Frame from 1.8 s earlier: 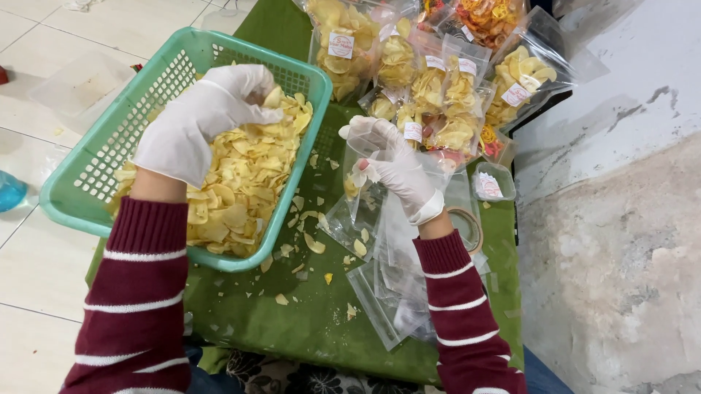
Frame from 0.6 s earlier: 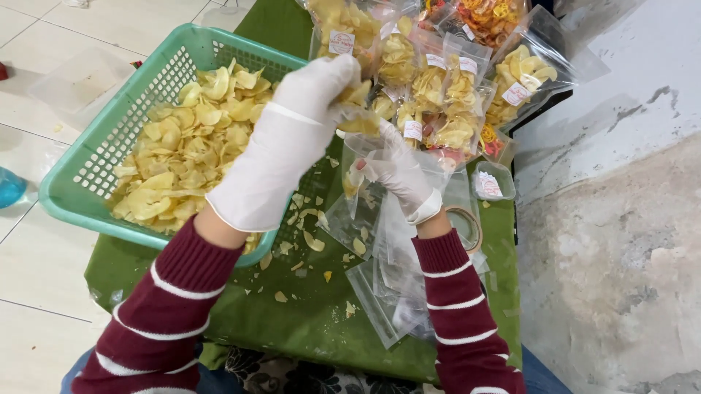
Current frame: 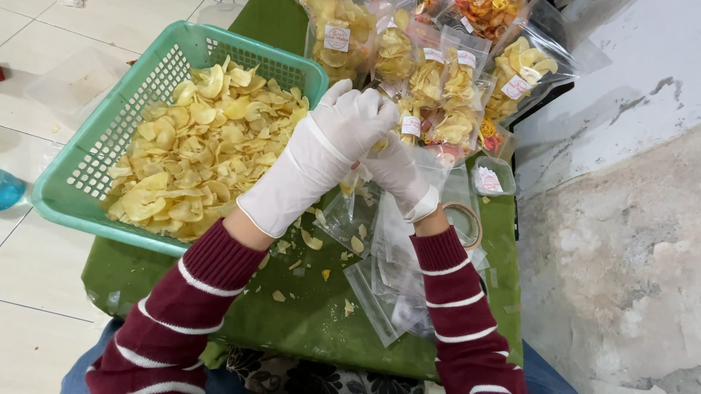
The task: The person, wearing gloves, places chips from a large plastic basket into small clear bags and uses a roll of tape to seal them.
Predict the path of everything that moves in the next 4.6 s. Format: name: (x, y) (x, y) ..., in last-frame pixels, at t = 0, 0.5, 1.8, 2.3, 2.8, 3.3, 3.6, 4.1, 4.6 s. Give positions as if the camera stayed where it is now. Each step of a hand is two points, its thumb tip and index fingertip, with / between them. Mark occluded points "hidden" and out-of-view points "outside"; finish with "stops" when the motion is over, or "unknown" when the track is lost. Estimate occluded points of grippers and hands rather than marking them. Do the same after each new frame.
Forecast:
handful of yellow chips: hidden hidden hidden hidden hidden hidden hidden (238, 144) (301, 106)
left hand: (353, 130)/(380, 110) (377, 163)/(379, 127) (350, 152)/(366, 137) (362, 112)/(368, 108) (311, 104)/(303, 80) (245, 157)/(244, 123) (242, 182)/(249, 141) (236, 159)/(244, 138) (293, 116)/(310, 104)
right hand: (345, 159)/(353, 126) (344, 166)/(357, 130) (329, 167)/(344, 129) (335, 165)/(347, 116) (351, 161)/(359, 104) (344, 165)/(353, 111) (341, 167)/(349, 113) (341, 168)/(350, 112) (346, 166)/(348, 115)

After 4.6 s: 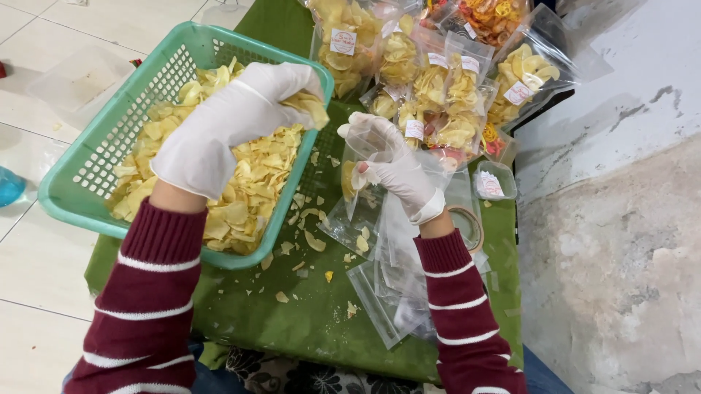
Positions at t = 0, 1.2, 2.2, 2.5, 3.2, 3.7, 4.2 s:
handful of yellow chips: (309, 108) (364, 152) hidden hidden hidden hidden hidden
handful of yellow chips: hidden hidden hidden hidden (270, 146) (300, 107) (365, 135)
left hand: (301, 118)/(318, 106) (346, 139)/(367, 133) (257, 157)/(266, 128) (264, 195)/(274, 161) (272, 164)/(269, 144) (297, 119)/(286, 107) (364, 139)/(373, 120)
right hand: (353, 168)/(356, 118) (336, 168)/(352, 119) (342, 173)/(354, 117) (341, 173)/(351, 118) (343, 172)/(353, 116) (347, 166)/(348, 120) (340, 182)/(356, 124)

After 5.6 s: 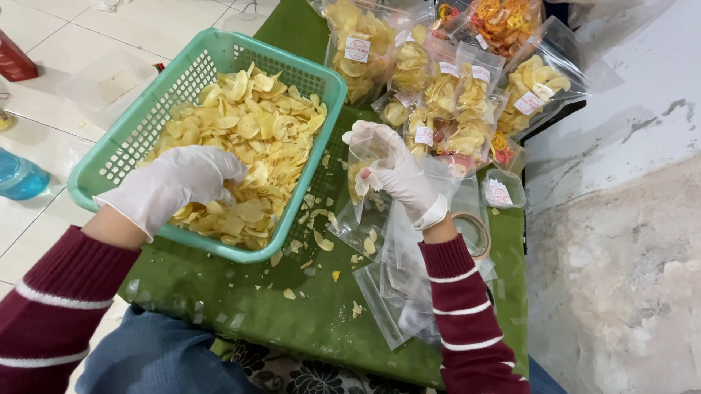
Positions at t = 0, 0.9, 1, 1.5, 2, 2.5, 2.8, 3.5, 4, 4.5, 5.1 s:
handful of yellow chips: (237, 187) (291, 129) (328, 117) (388, 135) (382, 133) (382, 142) (382, 147) (382, 155) (383, 158) (382, 161) (386, 162)
left hand: (227, 206)/(238, 184) (284, 136)/(294, 127) (322, 117)/(330, 114) (388, 133)/(388, 121) (382, 131)/(383, 118) (370, 139)/(381, 130) (370, 145)/(382, 135) (381, 170)/(386, 134) (384, 195)/(396, 138) (379, 190)/(394, 142) (380, 178)/(394, 147)
right hand: (351, 176)/(360, 125) (353, 172)/(359, 124) (358, 170)/(361, 129) (345, 174)/(359, 134) (352, 174)/(374, 144) (344, 178)/(355, 126) (352, 177)/(361, 143) (355, 169)/(376, 130) (348, 169)/(359, 145) (355, 171)/(358, 157) (351, 172)/(367, 130)

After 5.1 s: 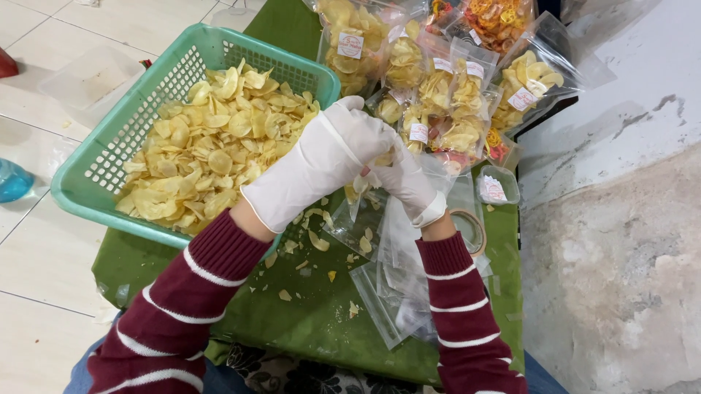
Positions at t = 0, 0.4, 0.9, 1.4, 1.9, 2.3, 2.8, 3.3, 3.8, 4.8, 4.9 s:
small clear plastic bag: (359, 183) (360, 184) (361, 172) (370, 154) (379, 149) (352, 148) (350, 151) (353, 153) (367, 174) stops
curved yellow chip: (318, 242) (318, 242) (318, 242) (318, 242) (318, 242) (318, 242) (319, 245) (319, 232) (424, 132) (402, 151) (401, 153)
left hand: (376, 175)/(390, 144) (364, 173)/(375, 154) (386, 136)/(370, 115) (348, 127)/(346, 128) (348, 133)/(364, 125) (319, 117)/(340, 112) (340, 112)/(341, 112) (341, 116)/(344, 115) (368, 135)/(373, 131) (374, 141)/(370, 142) (372, 141)/(370, 140)
right hand: (348, 170)/(363, 128) (341, 170)/(352, 112) (364, 175)/(381, 119) (392, 135)/(399, 134) (414, 149)/(402, 147) (356, 198)/(354, 184) (317, 244)/(308, 215) (306, 228)/(306, 217) (426, 120)/(443, 114) (401, 137)/(410, 129) (400, 142)/(408, 133)

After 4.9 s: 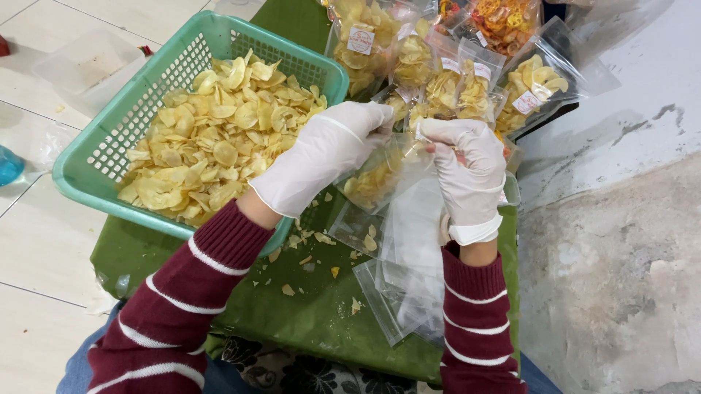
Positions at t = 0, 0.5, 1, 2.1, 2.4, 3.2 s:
small clear plastic bag: (378, 173) (378, 179) (386, 185) (380, 185) (383, 186) (372, 192)
left hand: (384, 138)/(382, 137) (393, 152)/(401, 146) (416, 130)/(437, 154) (392, 158)/(411, 145) (398, 158)/(409, 150) (396, 146)/(408, 135)
right hand: (416, 140)/(422, 131) (414, 169)/(396, 175) (414, 174)/(399, 152) (401, 177)/(410, 189) (407, 176)/(416, 181) (421, 164)/(409, 163)

